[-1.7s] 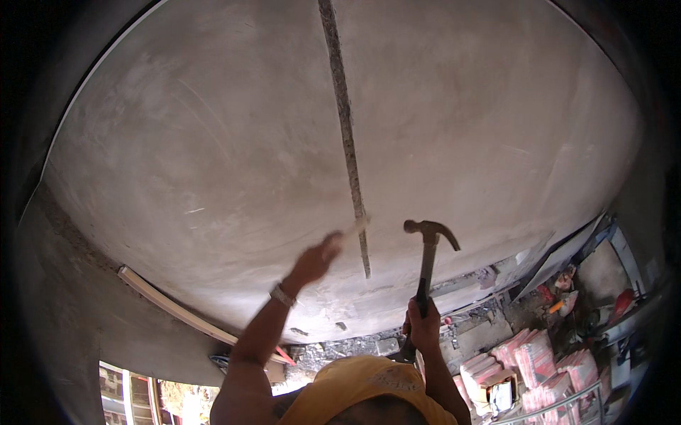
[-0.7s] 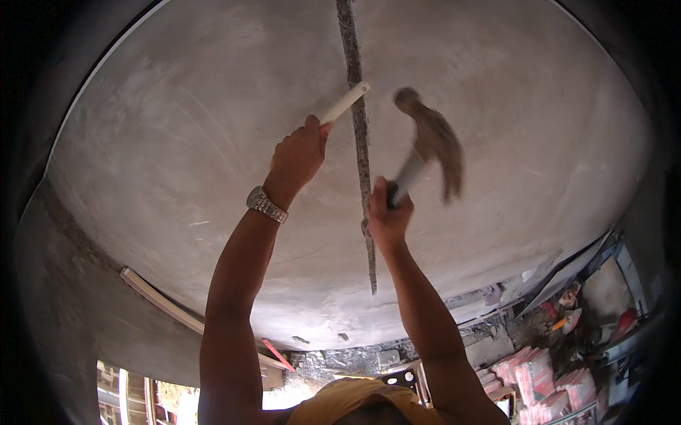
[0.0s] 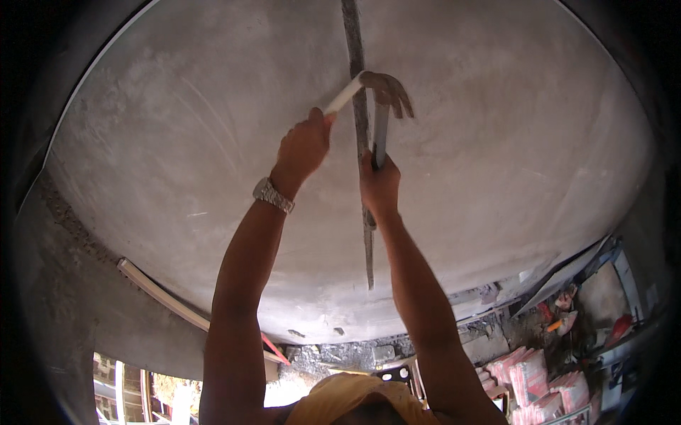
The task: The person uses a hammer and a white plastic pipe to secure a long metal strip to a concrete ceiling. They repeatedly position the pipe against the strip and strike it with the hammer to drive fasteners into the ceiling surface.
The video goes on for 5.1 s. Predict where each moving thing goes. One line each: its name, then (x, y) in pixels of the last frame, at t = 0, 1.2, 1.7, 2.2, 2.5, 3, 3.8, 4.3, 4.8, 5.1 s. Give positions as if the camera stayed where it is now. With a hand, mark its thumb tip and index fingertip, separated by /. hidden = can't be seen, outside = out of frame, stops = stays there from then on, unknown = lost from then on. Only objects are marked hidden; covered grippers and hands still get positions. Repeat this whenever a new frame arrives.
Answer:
claw hammer with gray and black handle: (380, 136) (394, 138) (380, 125) (413, 184) (417, 181) (390, 164) (378, 135) (400, 181) (376, 137) (396, 164)
left hand: (331, 114)/(318, 121) (326, 120)/(313, 127) (325, 111)/(313, 121) (323, 126)/(308, 129) (322, 127)/(307, 131) (323, 128)/(306, 131) (324, 125)/(312, 130) (320, 123)/(306, 123) (323, 113)/(305, 116) (325, 125)/(309, 126)
right hand: (366, 150)/(368, 164) (374, 151)/(374, 172) (371, 138)/(371, 151) (394, 196)/(393, 216) (390, 190)/(388, 211) (362, 167)/(361, 187) (366, 149)/(370, 167) (376, 193)/(375, 213) (357, 154)/(358, 170) (367, 165)/(363, 187)

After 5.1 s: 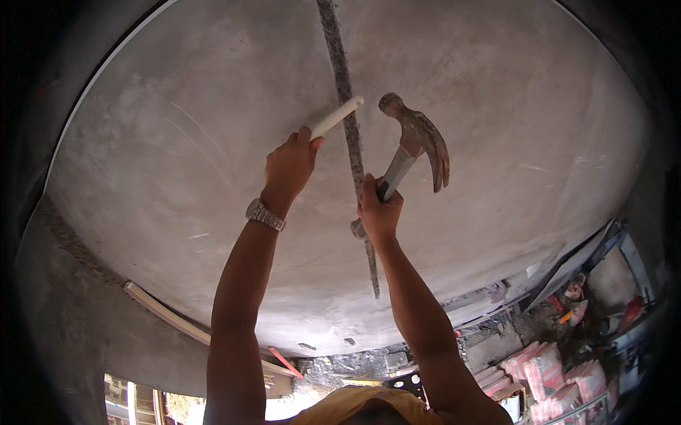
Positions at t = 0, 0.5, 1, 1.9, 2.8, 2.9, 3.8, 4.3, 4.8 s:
claw hammer with gray and black handle: (395, 173) (392, 183) (373, 154) (383, 142) (414, 118) (387, 110) (410, 115) (376, 116) (406, 135)
short white plastic pipe: (332, 119) (330, 119) (328, 114) (325, 106) (324, 96) stops
left hand: (321, 138)/(306, 140) (319, 138)/(304, 142) (318, 133)/(299, 136) (316, 128)/(303, 135) (318, 115)/(299, 123) (319, 114)/(302, 123) (318, 108)/(304, 126) (319, 115)/(302, 127) (320, 114)/(305, 130)
right hand: (366, 176)/(364, 198) (365, 193)/(365, 214) (348, 172)/(351, 189) (362, 156)/(361, 176) (396, 136)/(389, 151) (375, 125)/(381, 141) (397, 131)/(402, 154) (368, 129)/(377, 150) (391, 153)/(392, 170)

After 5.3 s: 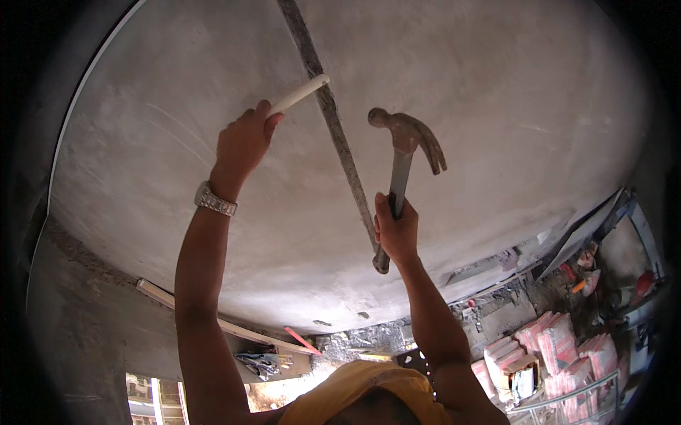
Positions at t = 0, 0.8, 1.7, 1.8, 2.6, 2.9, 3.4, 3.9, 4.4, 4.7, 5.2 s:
claw hammer with gray and black handle: (399, 183) (362, 120) (371, 176) (373, 176) (375, 145) (370, 120) (342, 100) (372, 124) (358, 137) (375, 151) (351, 121)
short white plastic pipe: (293, 98) (295, 94) (298, 104) (299, 103) (300, 96) (299, 91) (283, 78) (285, 84) (299, 101) (303, 97) (296, 96)
left hand: (282, 114)/(266, 114) (287, 115)/(273, 122) (289, 125)/(273, 125) (289, 124)/(273, 125) (292, 117)/(277, 125) (293, 110)/(279, 119) (275, 96)/(272, 119) (276, 105)/(264, 120) (292, 120)/(274, 123) (294, 118)/(278, 125) (290, 113)/(277, 122)
right hand: (376, 194)/(378, 210) (349, 137)/(353, 154) (342, 180)/(346, 199) (344, 180)/(346, 199) (347, 149)/(347, 163) (346, 134)/(349, 150) (335, 120)/(346, 140) (351, 144)/(360, 171) (340, 156)/(345, 175) (341, 151)/(343, 169) (339, 141)/(344, 158)

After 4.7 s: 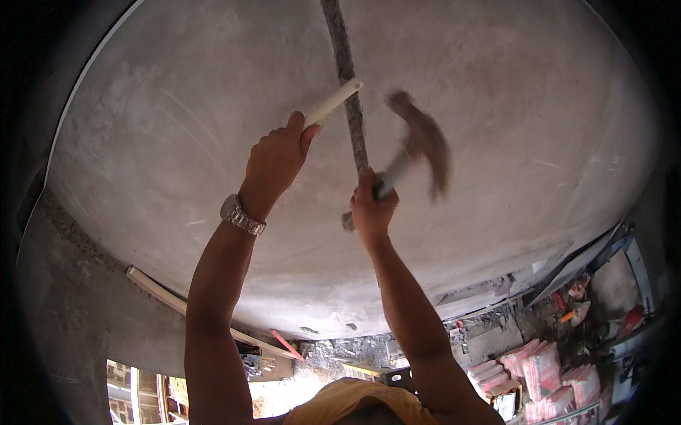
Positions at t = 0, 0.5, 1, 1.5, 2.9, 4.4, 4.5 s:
claw hammer with gray and black handle: (393, 171) (372, 138) (360, 123) (386, 155) (380, 92) hidden hidden
short white plastic pipe: (327, 106) (318, 104) (316, 96) (322, 88) (329, 80) (338, 111) (340, 108)
left hand: (315, 128)/(296, 132) (311, 121)/(295, 128) (309, 116)/(296, 126) (314, 99)/(315, 130) (321, 99)/(304, 112) (337, 126)/(326, 128) (341, 128)/(332, 131)
right hand: (359, 167)/(358, 186) (358, 157)/(360, 174) (356, 139)/(363, 156) (362, 176)/(366, 202) (371, 105)/(385, 124) (440, 399)/(441, 405) (440, 401)/(441, 407)

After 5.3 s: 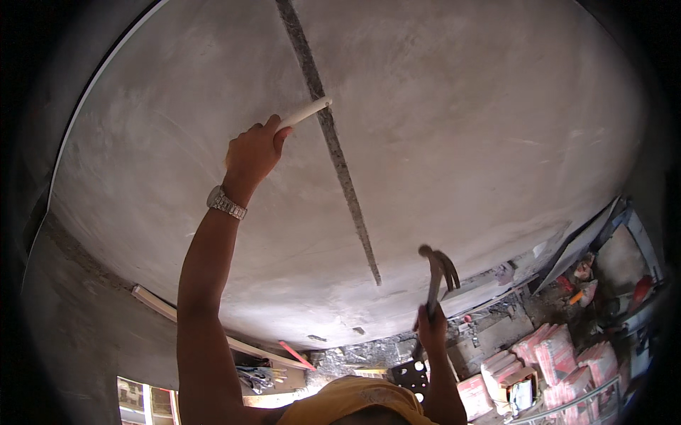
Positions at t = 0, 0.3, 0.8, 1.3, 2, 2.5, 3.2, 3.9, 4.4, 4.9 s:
claw hammer with gray and black handle: (433, 292) (388, 220) (340, 169) (329, 160) (393, 207) (407, 193) (371, 106) (349, 94) (371, 117) (358, 96)
short white plastic pipe: (298, 116) (294, 113) (294, 110) (290, 112) (304, 100) (296, 90) (305, 91) (301, 89) (290, 76) (302, 86)
left hand: (285, 129)/(273, 126) (282, 127)/(267, 124) (281, 124)/(267, 122) (280, 122)/(267, 121) (298, 119)/(292, 136) (289, 105)/(291, 122) (298, 107)/(290, 120) (297, 100)/(287, 113) (281, 89)/(279, 109) (300, 102)/(294, 116)
right hand: (419, 306)/(421, 314) (362, 222)/(362, 236) (317, 171)/(312, 190) (315, 163)/(316, 183) (373, 220)/(379, 230) (399, 205)/(404, 210) (362, 134)/(376, 131) (339, 103)/(356, 112) (358, 129)/(373, 139) (339, 117)/(357, 117)

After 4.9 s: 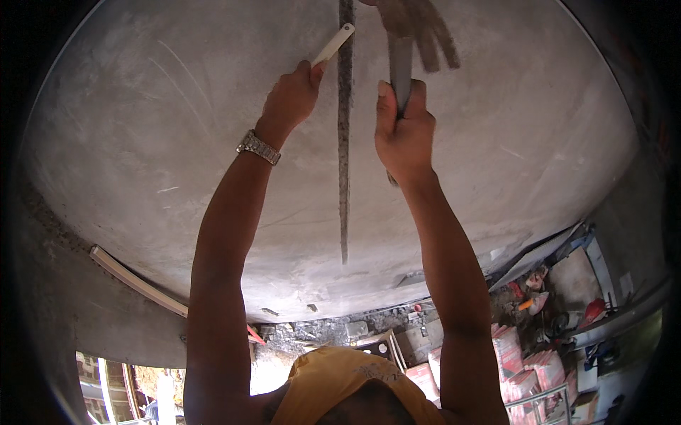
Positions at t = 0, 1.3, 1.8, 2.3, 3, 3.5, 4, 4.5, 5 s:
claw hammer with gray and black handle: (400, 76) hidden hidden hidden hidden (457, 139) (412, 93) (391, 74) (376, 74)
short white plastic pipe: (329, 50) hidden (293, 223) (341, 64) (338, 57) (342, 53) (346, 50) (334, 51) (335, 51)
left hand: (324, 65)/(310, 78) (297, 344)/(286, 348) (289, 243)/(284, 239) (321, 85)/(311, 88) (330, 78)/(313, 88) (332, 75)/(315, 88) (334, 74)/(318, 88) (330, 72)/(317, 89) (333, 67)/(321, 85)
right hand: (378, 90)/(391, 96) (385, 381)/(391, 381) (374, 384)/(380, 383) (378, 382)/(381, 382) (400, 367)/(401, 371) (424, 160)/(417, 160) (376, 99)/(366, 116) (373, 95)/(373, 113) (366, 87)/(369, 108)

